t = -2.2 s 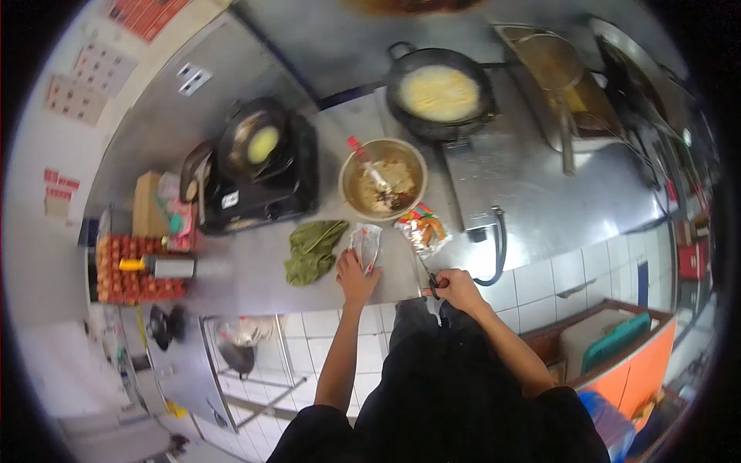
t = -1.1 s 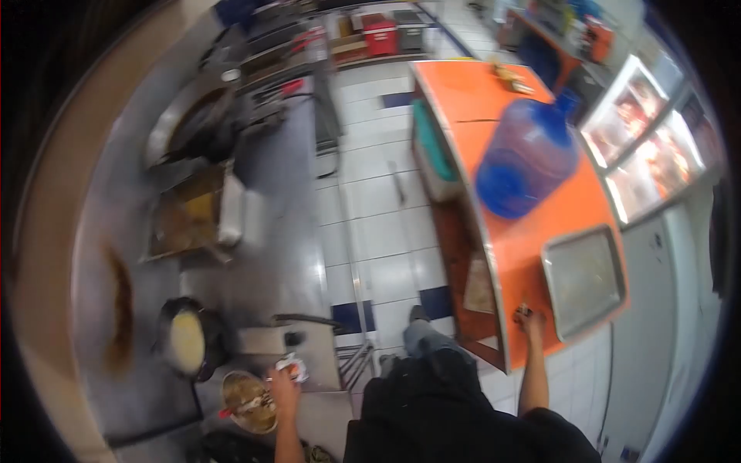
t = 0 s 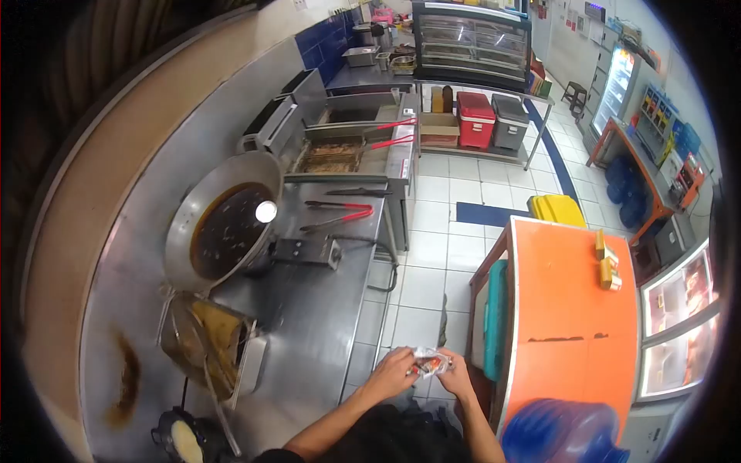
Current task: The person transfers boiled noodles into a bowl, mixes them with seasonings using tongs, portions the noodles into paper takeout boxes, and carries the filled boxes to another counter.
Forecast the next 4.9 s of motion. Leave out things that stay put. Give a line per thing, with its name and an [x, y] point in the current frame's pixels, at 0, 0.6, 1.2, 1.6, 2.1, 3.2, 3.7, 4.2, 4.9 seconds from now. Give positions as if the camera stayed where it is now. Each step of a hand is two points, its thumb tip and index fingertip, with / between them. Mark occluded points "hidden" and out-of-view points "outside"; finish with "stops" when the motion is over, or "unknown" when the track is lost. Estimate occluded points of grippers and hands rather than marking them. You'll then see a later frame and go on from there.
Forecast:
colorful instant noodle wrapper: [431, 363] [496, 173] [480, 120] [497, 123] [561, 188] hidden hidden hidden hidden
yellow trash bin lid: [558, 211] [558, 211] [558, 211] [564, 208] [583, 206] hidden hidden hidden hidden
red-handled fryer basket of chicken: [328, 161] [328, 161] [328, 161] hidden hidden [331, 157] [327, 134] [318, 126] [318, 147]
left hand: [419, 370]/[422, 356] [490, 175]/[487, 161] [474, 122]/[475, 122] [495, 122]/[494, 123] [556, 190]/[552, 191] [392, 130]/[393, 132] [406, 112]/[406, 113] [394, 101]/[393, 103] [403, 134]/[405, 139]
right hand: [428, 366]/[429, 355] [498, 190]/[498, 188] [492, 133]/[491, 136] [552, 193]/[555, 192] [585, 188]/[585, 184] [369, 143]/[373, 147] [381, 120]/[383, 120] [368, 105]/[370, 108] [380, 119]/[383, 123]

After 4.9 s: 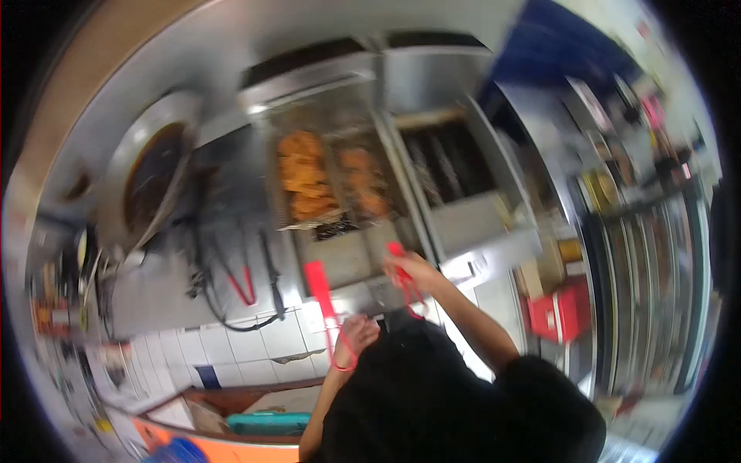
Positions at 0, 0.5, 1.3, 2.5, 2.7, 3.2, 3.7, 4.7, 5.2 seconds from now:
red-handled fryer basket of chicken: [364, 182] [369, 171] [361, 149] [357, 154] [357, 154] [357, 154] hidden hidden hidden
left hand: [359, 317]/[364, 315] [441, 324]/[439, 316] [456, 323]/[448, 302] [336, 402]/[341, 402] [300, 417]/[309, 416] [183, 400]/[188, 398] [116, 373]/[117, 373] [71, 275]/[72, 273] [66, 294]/[65, 292]
right hand: [386, 256]/[384, 263] [395, 268]/[400, 273] [389, 257]/[402, 255] [394, 345]/[399, 344] [347, 351]/[356, 351] [223, 373]/[227, 369] [111, 360]/[117, 365] [84, 335]/[88, 335] [75, 329]/[79, 329]

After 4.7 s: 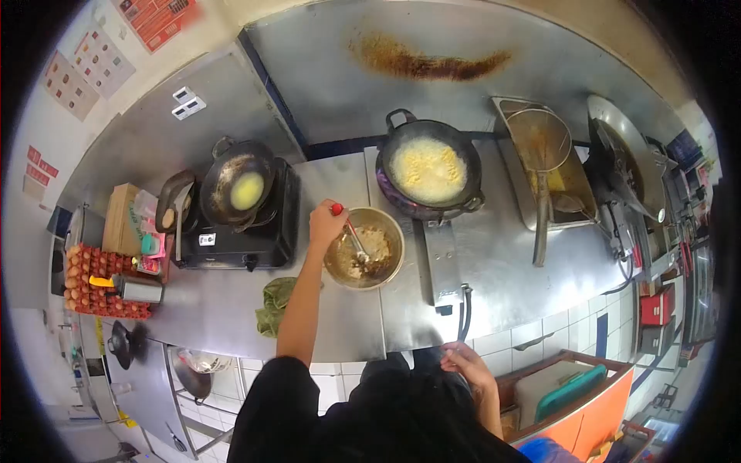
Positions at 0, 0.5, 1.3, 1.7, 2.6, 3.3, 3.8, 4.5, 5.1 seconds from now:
metal tongs with red grips: [352, 235] [344, 249] [338, 252] [319, 253] [333, 263] [386, 254] [464, 181] [436, 184] [446, 174]
left hand: [344, 210]/[337, 208] [339, 253]/[332, 248] [330, 249]/[323, 248] [309, 252]/[305, 252] [311, 287]/[314, 284] [418, 318]/[422, 316] [451, 315]/[445, 312] [376, 329]/[367, 334] [375, 329]/[366, 335]
right hand: [448, 353]/[443, 350] [427, 347]/[423, 344] [429, 348]/[424, 346] [409, 341]/[405, 340] [401, 335]/[400, 333] [402, 289]/[402, 282] [480, 200]/[481, 208] [443, 193]/[448, 194] [459, 176]/[464, 186]

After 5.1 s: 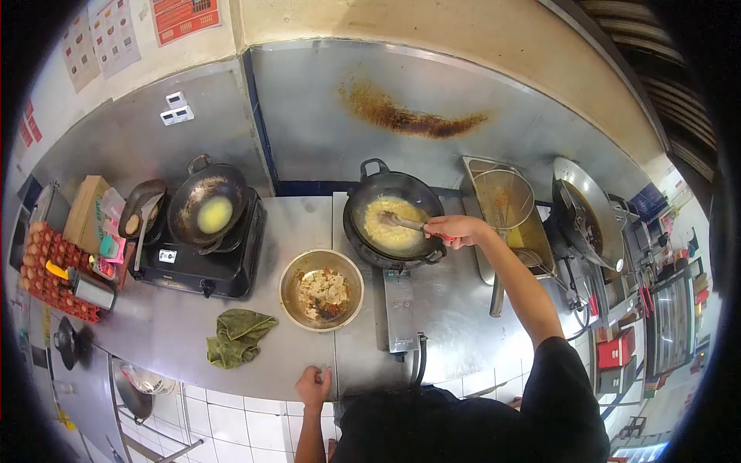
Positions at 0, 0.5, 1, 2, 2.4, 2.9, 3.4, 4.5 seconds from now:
metal tongs with red grips: [412, 226] [407, 222] [408, 222] [434, 168] [440, 117] [399, 173] [427, 120] [332, 308]
boiled yellow noodles: [390, 220] [388, 209] [391, 220] [415, 171] [417, 129] [381, 174] [397, 125] [317, 305]
left hand: [329, 370]/[320, 375] [328, 370]/[319, 375] [328, 371]/[319, 376] [321, 377]/[316, 382] [289, 433]/[287, 442] [284, 461]/outside [259, 446]/[263, 455] [264, 458]/outside
right hand: [425, 228]/[429, 238] [410, 241]/[421, 239] [426, 235]/[428, 233] [468, 195]/[473, 188] [495, 154]/[495, 145] [444, 196]/[445, 191] [478, 162]/[479, 148] [348, 322]/[349, 316]

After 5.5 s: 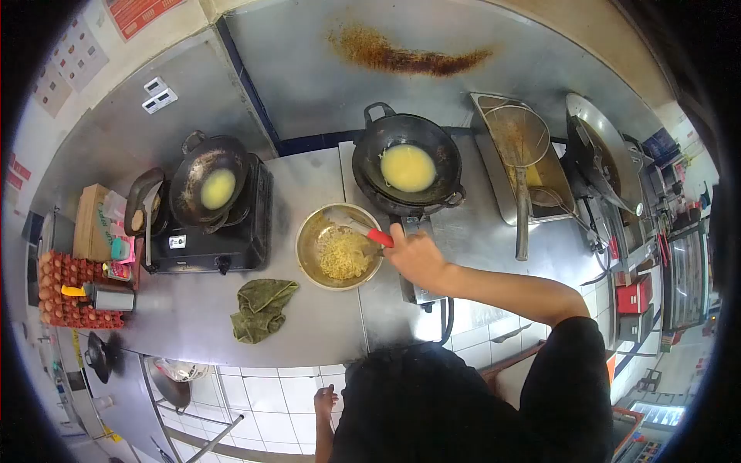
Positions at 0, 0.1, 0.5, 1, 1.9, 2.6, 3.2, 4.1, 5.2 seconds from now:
metal tongs with red grips: [362, 229] [362, 228] [384, 230] [432, 175] [436, 151] [468, 94] [372, 260] [367, 303] [353, 290]
steel mixing bowl: [339, 247] [339, 247] [339, 247] [339, 247] [339, 247] [339, 247] [339, 247] [344, 271] [346, 285]
boiled yellow noodles: [343, 255] [343, 255] [343, 255] [343, 255] [343, 255] [343, 255] [339, 255] [341, 277] [342, 286]
left hand: [331, 385]/[332, 390] [331, 382]/[332, 386] [345, 384]/[342, 385] [334, 379]/[333, 383] [333, 377]/[334, 382] [333, 380]/[334, 384] [318, 338]/[324, 338] [332, 314]/[313, 300] [331, 324]/[312, 309]
right hand: [397, 256]/[397, 252] [398, 256]/[398, 253] [411, 256]/[410, 249] [452, 185]/[455, 182] [456, 167]/[461, 160] [501, 136]/[499, 110] [396, 274]/[391, 260] [389, 308]/[384, 300] [378, 301]/[372, 293]

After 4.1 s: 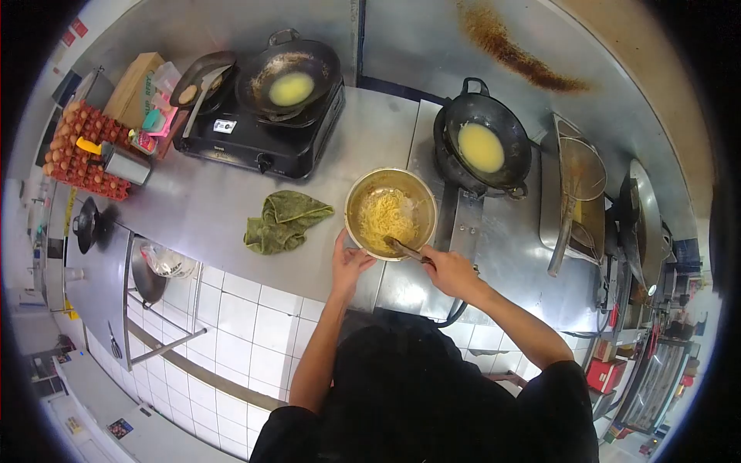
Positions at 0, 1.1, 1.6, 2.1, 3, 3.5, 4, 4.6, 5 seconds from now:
metal tongs with red grips: [408, 251] [399, 234] [401, 262] [412, 234] [412, 248] [395, 232] [422, 243] [417, 256] [406, 254]
steel mixing bowl: [390, 214] [388, 228] [384, 231] stops
boiled yellow noodles: [387, 219] [382, 228] [373, 241] [376, 228] [377, 227] [371, 225] [379, 226] [376, 237] [381, 234]
left hand: [364, 251]/[347, 231] [359, 261]/[343, 240] [352, 261]/[339, 240] [351, 261]/[339, 240] [350, 262]/[339, 242] [349, 263]/[338, 242] [348, 262]/[339, 243] [302, 351]/[303, 343] [326, 374]/[325, 370]
right hand: [428, 266]/[425, 256] [419, 254]/[416, 245] [423, 274]/[419, 263] [431, 252]/[429, 239] [436, 271]/[434, 256] [411, 247]/[412, 233] [448, 266]/[443, 246] [438, 279]/[438, 265] [419, 268]/[424, 261]

